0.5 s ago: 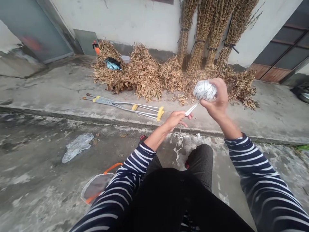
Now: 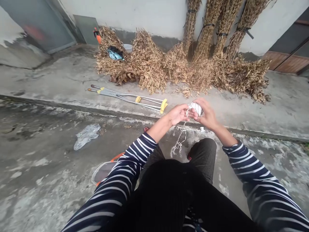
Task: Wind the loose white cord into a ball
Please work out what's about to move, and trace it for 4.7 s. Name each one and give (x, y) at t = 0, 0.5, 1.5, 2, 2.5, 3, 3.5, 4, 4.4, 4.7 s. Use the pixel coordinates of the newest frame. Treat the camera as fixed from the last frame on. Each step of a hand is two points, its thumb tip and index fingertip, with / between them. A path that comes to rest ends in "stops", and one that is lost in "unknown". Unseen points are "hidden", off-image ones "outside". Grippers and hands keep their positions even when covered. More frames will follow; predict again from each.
ball of white cord: (195, 110) (197, 118) (228, 104) (239, 77) (231, 93) (215, 101) (209, 105) (207, 108) (199, 120) (193, 123)
left hand: (190, 107)/(192, 111) (188, 121)/(186, 126) unknown
right hand: (193, 116)/(192, 103) (196, 123)/(193, 112) (225, 112)/(218, 97) (221, 85)/(229, 62) (225, 102)/(225, 82) (212, 106)/(213, 93) (208, 110)/(207, 98) (206, 112)/(204, 102) (201, 123)/(195, 114) (196, 128)/(189, 114)

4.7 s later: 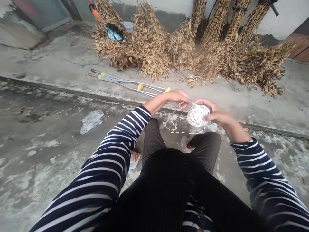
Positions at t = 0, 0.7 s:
ball of white cord: (198, 115) (200, 123)
left hand: (192, 105)/(187, 107) (195, 119)/(196, 114)
right hand: (202, 120)/(195, 104) (204, 127)/(196, 112)

